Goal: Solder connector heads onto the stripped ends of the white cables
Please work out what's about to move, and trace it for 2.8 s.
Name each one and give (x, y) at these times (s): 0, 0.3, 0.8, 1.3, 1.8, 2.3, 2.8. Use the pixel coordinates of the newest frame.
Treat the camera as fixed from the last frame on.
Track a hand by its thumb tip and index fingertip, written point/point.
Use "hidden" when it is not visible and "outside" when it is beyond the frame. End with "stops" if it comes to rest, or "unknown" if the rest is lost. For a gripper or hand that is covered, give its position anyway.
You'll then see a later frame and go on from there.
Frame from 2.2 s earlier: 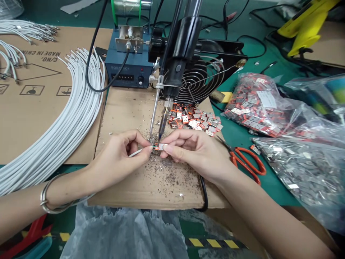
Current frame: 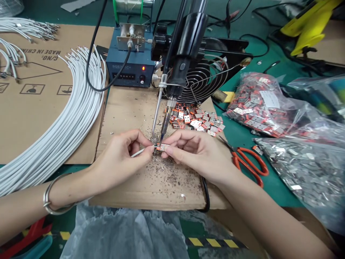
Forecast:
white cable: (137, 153) (137, 153) (137, 154) (136, 154) (137, 154) (138, 160) (138, 163)
orange and silver USB connector head: (163, 147) (164, 148) (163, 148) (163, 149) (163, 149) (160, 158) (161, 160)
left hand: (151, 149)/(150, 153) (152, 150)/(151, 154) (151, 150)/(150, 153) (151, 150)/(149, 153) (151, 152)/(149, 155) (153, 158)/(151, 164) (153, 158)/(150, 165)
right hand: (160, 152)/(163, 148) (163, 151)/(164, 149) (161, 152)/(164, 149) (160, 154)/(162, 150) (161, 152)/(162, 151) (164, 156)/(155, 156) (163, 157)/(158, 160)

